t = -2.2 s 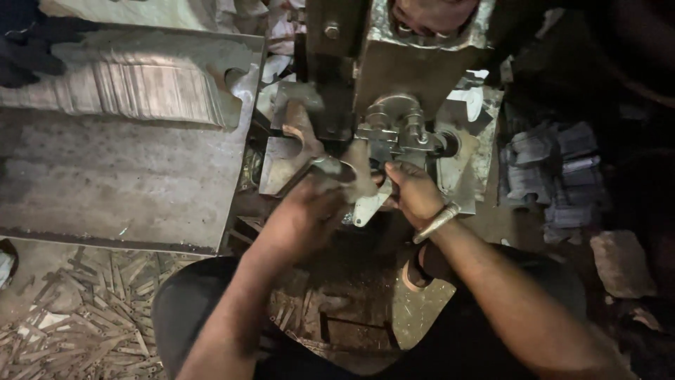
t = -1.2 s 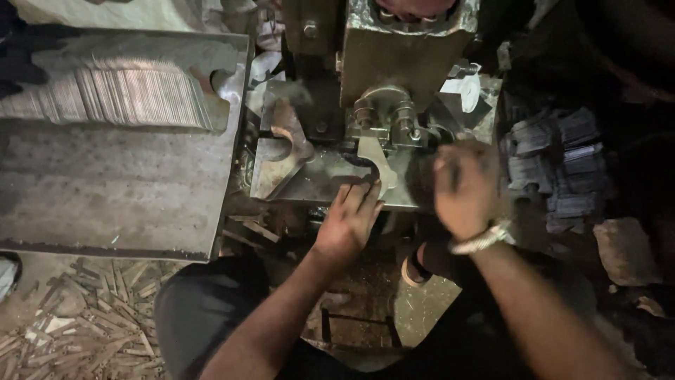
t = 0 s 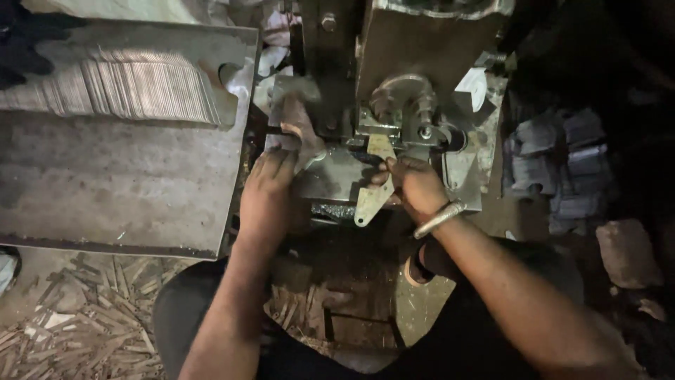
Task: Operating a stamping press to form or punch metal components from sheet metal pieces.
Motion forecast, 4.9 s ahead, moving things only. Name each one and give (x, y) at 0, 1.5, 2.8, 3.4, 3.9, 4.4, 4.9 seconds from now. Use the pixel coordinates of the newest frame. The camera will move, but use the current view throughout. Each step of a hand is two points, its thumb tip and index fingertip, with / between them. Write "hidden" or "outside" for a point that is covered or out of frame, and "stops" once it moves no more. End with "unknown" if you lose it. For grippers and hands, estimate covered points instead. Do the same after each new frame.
notched metal plate: (386, 185) hidden (470, 158) (470, 158) hidden hidden hidden
notched metal plate: (308, 144) (391, 171) (387, 181) (431, 187) (462, 143) (471, 156) (471, 156)
notched metal plate: hidden (306, 144) (305, 140) (384, 173) (390, 167) (387, 164) (391, 187)
left hand: (288, 180)/(293, 150) (385, 207)/(384, 180) (302, 172)/(297, 149) (372, 211)/(377, 191) (382, 205)/(381, 185) (384, 208)/(383, 185) (304, 178)/(293, 154)
right hand: (391, 160)/(382, 167) (440, 168)/(444, 155) (390, 159)/(380, 168) (438, 180)/(440, 180) (473, 127)/(480, 121) (394, 201)/(384, 169) (390, 179)/(379, 187)

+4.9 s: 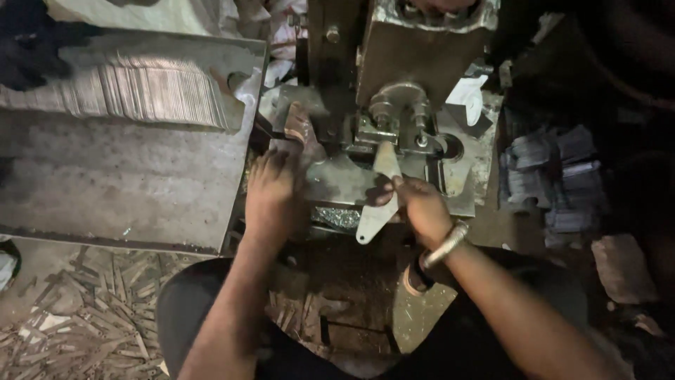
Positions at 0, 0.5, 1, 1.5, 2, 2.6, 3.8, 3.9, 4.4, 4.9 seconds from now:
notched metal plate: (391, 190) (385, 183) (404, 198) (463, 151) (469, 160) (469, 160) (469, 160) hidden hidden hidden
notched metal plate: (309, 147) (311, 144) (384, 181) (391, 174) (389, 169) (388, 197) (454, 184) (467, 175) (466, 161) (466, 161)
notched metal plate: hidden hidden (311, 149) (311, 149) (311, 149) (311, 149) (390, 179) (389, 178) (393, 177) (381, 170)
left hand: (308, 179)/(298, 156) (304, 177)/(306, 151) (368, 213)/(375, 190) (383, 208)/(382, 183) (386, 209)/(387, 187) (312, 181)/(303, 154) (384, 214)/(383, 189) (385, 214)/(384, 190) (387, 213)/(387, 187) (383, 218)/(381, 198)
right hand: (390, 183)/(380, 191) (389, 164)/(380, 172) (411, 182)/(409, 185) (468, 135)/(473, 131) (406, 200)/(398, 173) (394, 189)/(385, 194) (457, 180)/(454, 177) (469, 166)/(471, 164) (467, 154)/(480, 140) (391, 206)/(381, 178)

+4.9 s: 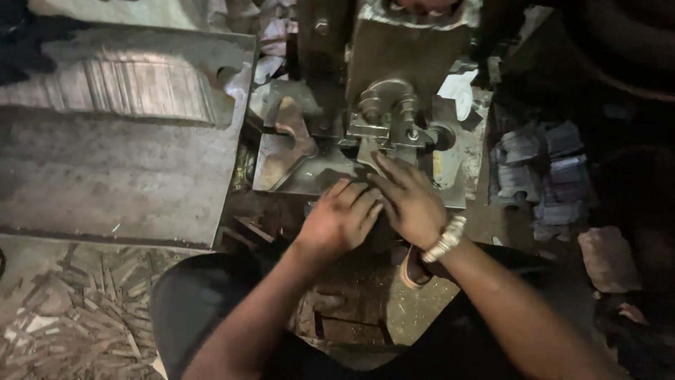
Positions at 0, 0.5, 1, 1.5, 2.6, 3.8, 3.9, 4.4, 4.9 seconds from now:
notched metal plate: (374, 164) (384, 182) (385, 182) (435, 184) (462, 157) (462, 157) (462, 157) hidden hidden
notched metal plate: (303, 145) (303, 145) (310, 141) (384, 172) (379, 166) (381, 183) (387, 191) (468, 154) (464, 152)
notched metal plate: hidden hidden hidden (305, 145) (305, 145) (364, 182) (371, 184) (389, 174) (386, 171)
left hand: (376, 212)/(374, 191) (300, 174)/(291, 149) (313, 185)/(315, 162) (376, 207)/(376, 182) (377, 212)/(374, 185) (346, 207)/(352, 190) (357, 217)/(361, 196) (380, 212)/(382, 193) (383, 204)/(382, 181)
right hand: (384, 199)/(374, 171) (388, 163)/(377, 171) (388, 162)/(377, 169) (442, 181)/(442, 170) (384, 202)/(374, 179) (390, 168)/(382, 171) (395, 177)/(391, 180) (474, 143)/(476, 140) (411, 187)/(408, 168)

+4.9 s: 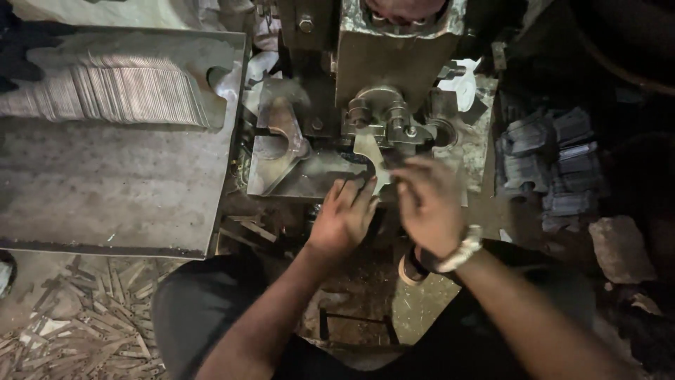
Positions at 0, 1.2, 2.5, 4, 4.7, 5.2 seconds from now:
notched metal plate: (379, 169) (376, 177) hidden (458, 148) hidden hidden
notched metal plate: (295, 145) (292, 136) (378, 168) (367, 176) (461, 161) (453, 149)
notched metal plate: hidden hidden (298, 144) (287, 143) (378, 171) (376, 164)
left hand: (376, 204)/(374, 180) (284, 172)/(283, 149) (375, 206)/(376, 185) (295, 180)/(293, 159) (368, 221)/(376, 200) (372, 208)/(371, 191)
right hand: (404, 186)/(401, 166) (378, 154)/(369, 162) (461, 144)/(467, 138) (377, 159)/(367, 164) (472, 151)/(470, 152) (469, 126)/(477, 121)

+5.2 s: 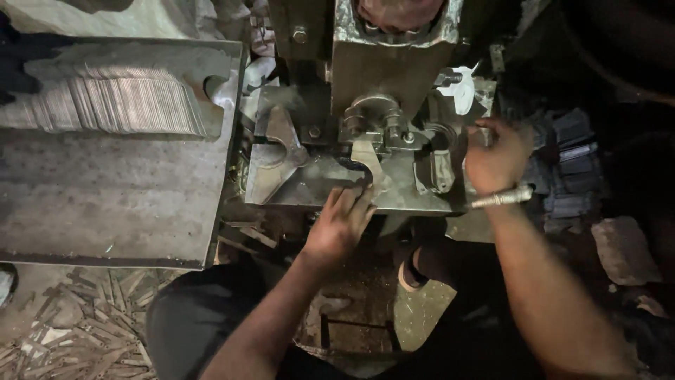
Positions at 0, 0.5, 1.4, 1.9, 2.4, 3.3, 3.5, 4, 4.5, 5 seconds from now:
notched metal plate: (376, 171) (359, 193) (372, 186) (430, 194) (458, 159) (458, 159) (458, 159) (458, 159) (458, 159) hidden
notched metal plate: (294, 154) (294, 154) (287, 151) (374, 181) (374, 175) (375, 204) (380, 188) (379, 180) (421, 191) (461, 152)
notched metal plate: hidden hidden hidden (295, 157) (295, 157) (295, 157) (295, 157) (290, 151) (377, 182) (377, 173)
left hand: (372, 214)/(370, 197) (362, 238)/(352, 207) (282, 183)/(283, 161) (367, 222)/(368, 201) (372, 215)/(371, 197) (297, 194)/(290, 165) (291, 187)/(282, 163) (286, 181)/(284, 159) (349, 217)/(366, 198) (377, 211)/(374, 186)
right hand: (470, 132)/(478, 126) (375, 221)/(368, 200) (381, 166)/(370, 172) (440, 183)/(444, 179) (468, 132)/(481, 121) (384, 196)/(374, 203) (385, 168)/(375, 177) (384, 163)/(375, 170) (427, 185)/(425, 186) (471, 133)/(482, 124)

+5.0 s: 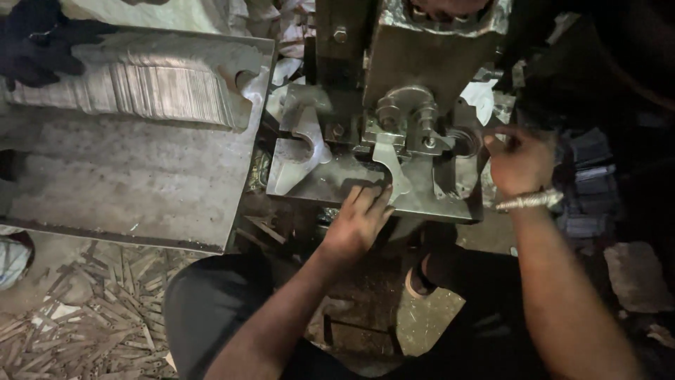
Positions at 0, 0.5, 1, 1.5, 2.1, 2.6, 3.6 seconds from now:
notched metal plate: (395, 175) (388, 168) (395, 198) (391, 187) (446, 194) (480, 158) (480, 158)
notched metal plate: (317, 151) (317, 151) (317, 151) (316, 146) (397, 180) (396, 178) (397, 196)
left hand: (391, 214)/(389, 188) (388, 214)/(386, 195) (308, 182)/(300, 152) (306, 181)/(311, 154) (389, 215)/(391, 192) (389, 216)/(392, 195) (335, 187)/(330, 173)
right hand: (488, 141)/(499, 132) (394, 209)/(386, 177) (399, 178)/(386, 184) (397, 166)/(387, 173) (456, 190)/(452, 189) (491, 143)/(503, 134) (401, 188)/(391, 197)

